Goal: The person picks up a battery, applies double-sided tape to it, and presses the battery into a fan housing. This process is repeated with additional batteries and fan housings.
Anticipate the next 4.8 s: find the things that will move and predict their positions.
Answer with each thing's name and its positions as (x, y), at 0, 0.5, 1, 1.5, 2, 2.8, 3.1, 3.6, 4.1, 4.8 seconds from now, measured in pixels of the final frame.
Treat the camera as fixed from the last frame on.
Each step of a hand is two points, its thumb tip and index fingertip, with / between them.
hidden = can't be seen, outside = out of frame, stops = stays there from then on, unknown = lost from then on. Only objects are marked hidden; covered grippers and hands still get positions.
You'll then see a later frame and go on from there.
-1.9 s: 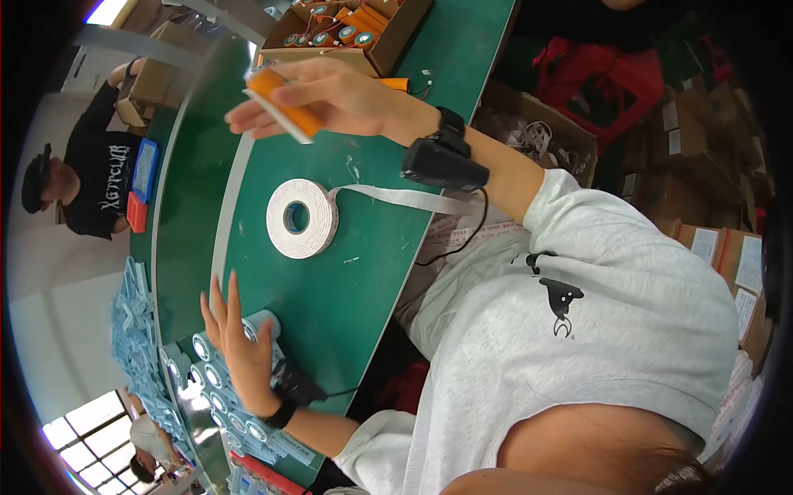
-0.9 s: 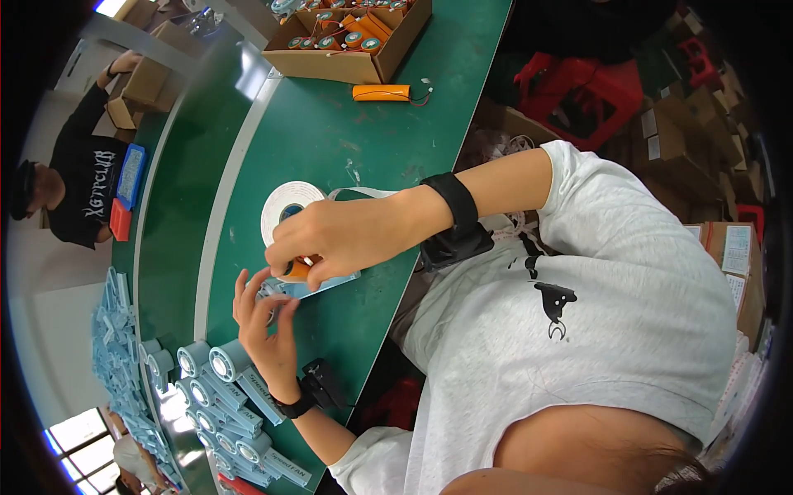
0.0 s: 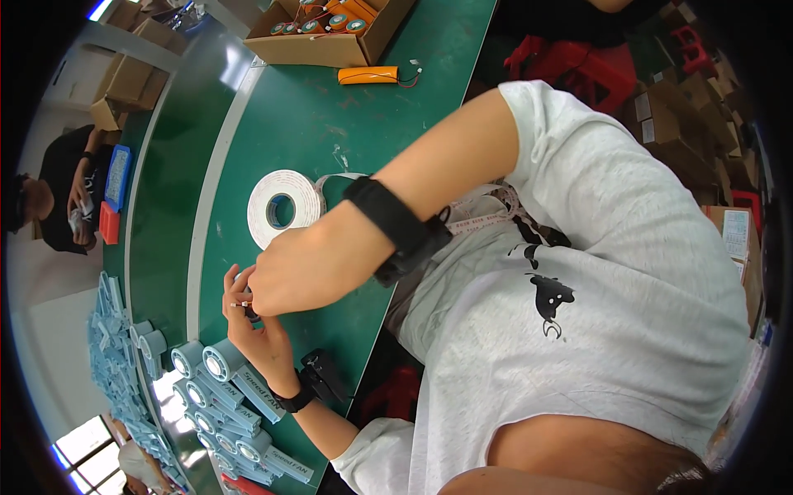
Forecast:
white double-sided tape roll: (284, 209) (284, 209) (284, 209) (284, 209) (293, 199) (193, 264) (203, 265) (202, 252) (297, 160) (297, 160)
orange battery: (337, 258) (359, 249) (337, 244) (173, 170) (224, 63) (224, 63) (224, 63) (224, 63) (224, 63) hidden
light blue fan housing: (252, 303) (294, 287) (247, 267) (171, 189) (227, 38) stops
orange battery: (368, 75) (368, 75) (368, 75) (368, 75) (368, 75) (359, 230) (256, 175) (213, 174) (254, 60) (252, 108)
light blue fan housing: hidden hidden hidden (144, 292) (144, 292) (144, 292) (144, 292) (144, 292) (155, 199) (209, 270)
light blue fan housing: hidden hidden hidden (130, 233) (130, 233) (130, 233) (130, 233) (130, 233) (166, 255) (188, 266)
left hand: (260, 291)/(257, 296) (277, 283)/(260, 258) (245, 287)/(223, 254) (163, 207)/(139, 193) (320, 249)/(276, 204) (237, 267)/(199, 265) (243, 265)/(203, 267) (261, 256)/(227, 255) (161, 202)/(142, 175) (225, 289)/(186, 308)
right hand: (301, 295)/(293, 289) (311, 269)/(309, 258) (284, 268)/(263, 259) (354, 101)/(352, 98) (355, 125)/(361, 109) (348, 271)/(339, 252) (228, 209)/(239, 198) (189, 155)/(186, 156) (228, 76)/(213, 67) (236, 134)/(220, 115)

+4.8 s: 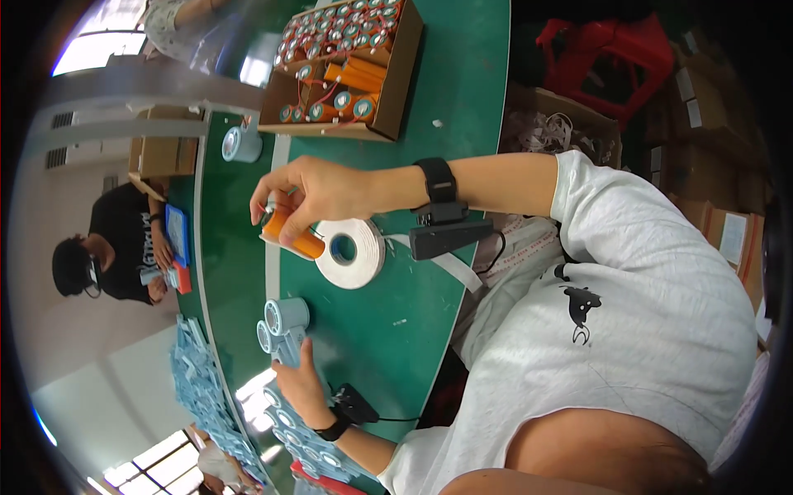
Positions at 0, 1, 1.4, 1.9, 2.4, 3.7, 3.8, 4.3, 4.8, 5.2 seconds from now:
orange battery: (292, 234) (333, 362) (357, 336) (377, 314) (272, 258) (246, 190) stops
light blue fan housing: (289, 324) (351, 330) (331, 345) (336, 345) (245, 275) (229, 214) stops
light blue fan housing: (273, 340) (301, 394) (301, 394) (301, 394) hidden (299, 362) (299, 363) (296, 359) (325, 411) (325, 411)
bunch of orange batteries: hidden hidden hidden hidden hidden hidden (295, 51) (300, 167) (320, 199) (318, 172)
left hand: (306, 339)/(273, 355) (354, 329)/(339, 323) (335, 326)/(327, 330) (345, 337)/(308, 323) (245, 272)/(196, 259) (297, 374)/(284, 361) (298, 378)/(285, 365) (315, 349)/(275, 350) (348, 333)/(326, 322) (248, 328)/(246, 316)
right hand: (286, 245)/(265, 227) (345, 338)/(323, 333) (369, 323)/(362, 324) (368, 306)/(357, 309) (292, 246)/(280, 237) (293, 54)/(301, 38) (280, 44)/(291, 25) (245, 191)/(250, 164) (295, 205)/(290, 185) (301, 224)/(300, 220)

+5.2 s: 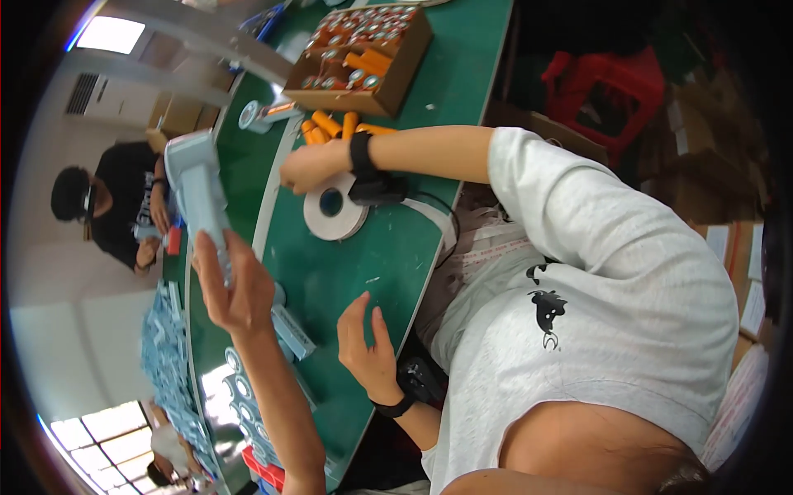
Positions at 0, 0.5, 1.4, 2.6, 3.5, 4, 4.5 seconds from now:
white double-sided tape roll: (335, 205) (335, 205) (319, 215) (357, 217) (354, 195) stops
orange battery: hidden (278, 119) (398, 163) (308, 31) (314, 228) (325, 243) (333, 253)
light blue fan housing: hidden (277, 228) (277, 228) (277, 228) (309, 246) (286, 240) (298, 243)
left hand: (228, 250)/(229, 237) (286, 295)/(284, 278) (355, 226)/(325, 216) (380, 240)/(363, 225) (312, 267)/(308, 249) (299, 245)/(293, 235) (305, 260)/(300, 221)
right hand: (297, 190)/(296, 187) (287, 132)/(276, 99) (373, 206)/(394, 195) (319, 11)/(298, 11) (327, 257)/(310, 243) (328, 257)/(325, 255) (337, 254)/(330, 248)

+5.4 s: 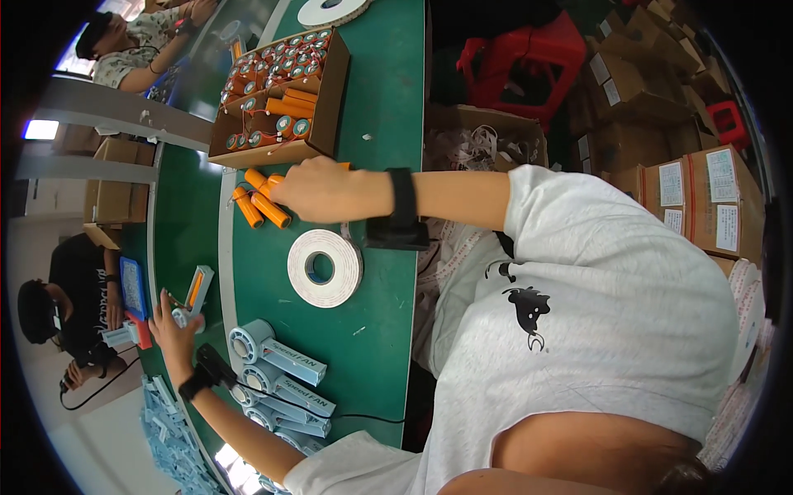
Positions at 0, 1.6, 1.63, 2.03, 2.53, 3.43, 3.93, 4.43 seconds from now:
white double-sided tape roll: (323, 267) (273, 318) (274, 319) (279, 308) (332, 282) (324, 258) stops
light blue fan housing: (191, 306) (183, 208) stops
orange battery: (278, 183) (317, 244) (311, 247) (290, 255) (258, 103) (293, 341) (310, 332) (324, 325)
light blue fan housing: (270, 349) (270, 349) (270, 349) (270, 349) (270, 349) (279, 337) (260, 348) (291, 344)
left hand: (193, 318)/(165, 299) (310, 322)/(278, 320) (311, 322)/(278, 319) (320, 304)/(287, 303) (353, 309)/(329, 294) (287, 343)/(274, 321) (278, 334)/(274, 339) (271, 331)/(267, 328)
right hand: (298, 207)/(296, 203) (270, 226)/(288, 248) (269, 239)/(285, 256) (253, 243)/(253, 259) (264, 84)/(245, 90) (297, 337)/(252, 342) (314, 330)/(297, 334) (286, 337)/(278, 333)

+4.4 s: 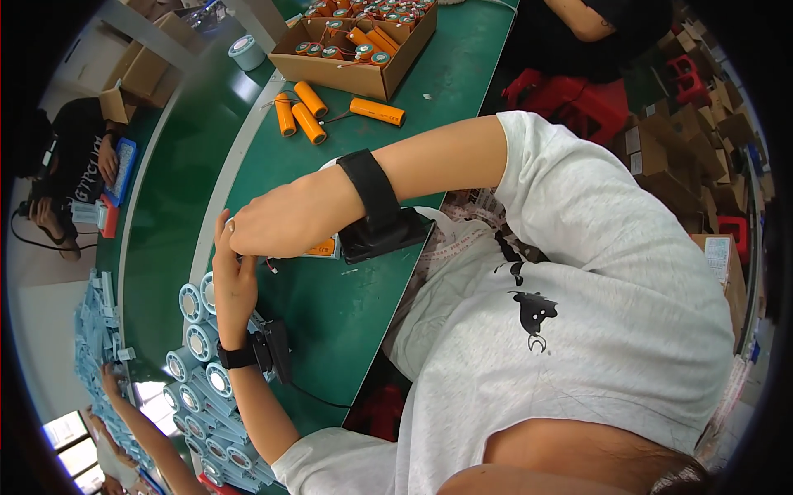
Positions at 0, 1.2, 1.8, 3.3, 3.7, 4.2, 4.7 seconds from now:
orange battery: (320, 247) hidden (282, 251) (375, 240) hidden hidden hidden
light blue fan housing: (279, 251) (237, 230) (260, 242) (329, 274) (316, 287) (315, 299) (313, 302)
left hand: (252, 244)/(249, 241) (255, 248)/(252, 225) (257, 241)/(253, 220) (304, 287)/(297, 274) (307, 277)/(297, 272) (291, 280)/(283, 260) (286, 281)/(277, 260)
right hand: (270, 250)/(263, 244) (289, 250)/(270, 247) (299, 253)/(286, 248) (380, 248)/(365, 215) (365, 293)/(352, 286) (348, 277)/(328, 275) (340, 287)/(322, 283)

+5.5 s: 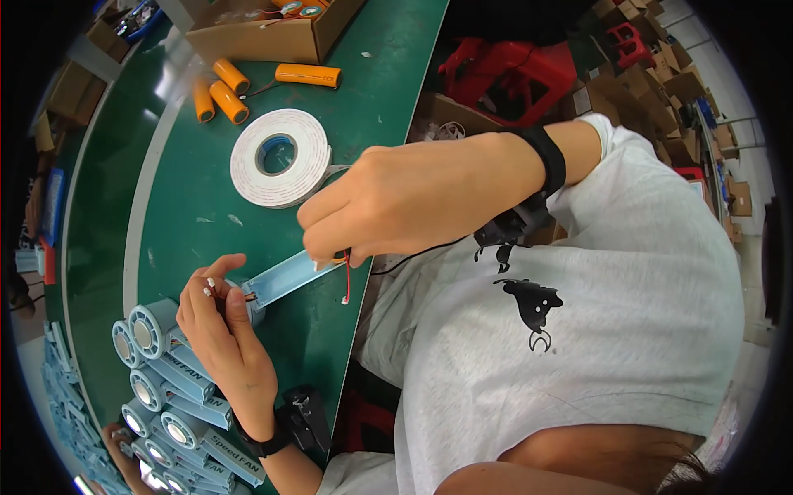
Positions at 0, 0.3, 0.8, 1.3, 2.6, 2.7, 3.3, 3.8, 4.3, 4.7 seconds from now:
white double-sided tape roll: (280, 157) (280, 157) (280, 157) (280, 157) (280, 157) (283, 154) (143, 231) (165, 223) (152, 156) (170, 133)
orange battery: hidden hidden (324, 259) (298, 272) (182, 5) (182, 5) (182, 5) (182, 5) (182, 5) hidden
light blue fan housing: (270, 286) (277, 275) (264, 300) (239, 282) (152, 29) stops
orange battery: (307, 75) (307, 75) (307, 75) (307, 75) (354, 61) (348, 77) (397, 74) (189, 154) (196, 63) (219, 15)
left hand: (230, 289)/(231, 274) (230, 292)/(227, 271) (226, 294)/(216, 279) (232, 292)/(232, 297) (238, 222)/(202, 168) (300, 221)/(264, 175) (204, 255)/(146, 238) (220, 243)/(176, 223) (211, 187)/(159, 171) (234, 154)/(173, 143)
right hand: (355, 262)/(349, 249) (329, 263)/(315, 261) (286, 274)/(267, 275) (322, 266)/(289, 276) (339, 76)/(294, 86) (325, 110)/(293, 110) (377, 144)/(363, 128) (174, 177)/(182, 177) (173, 74)/(165, 83) (195, 9)/(170, 37)

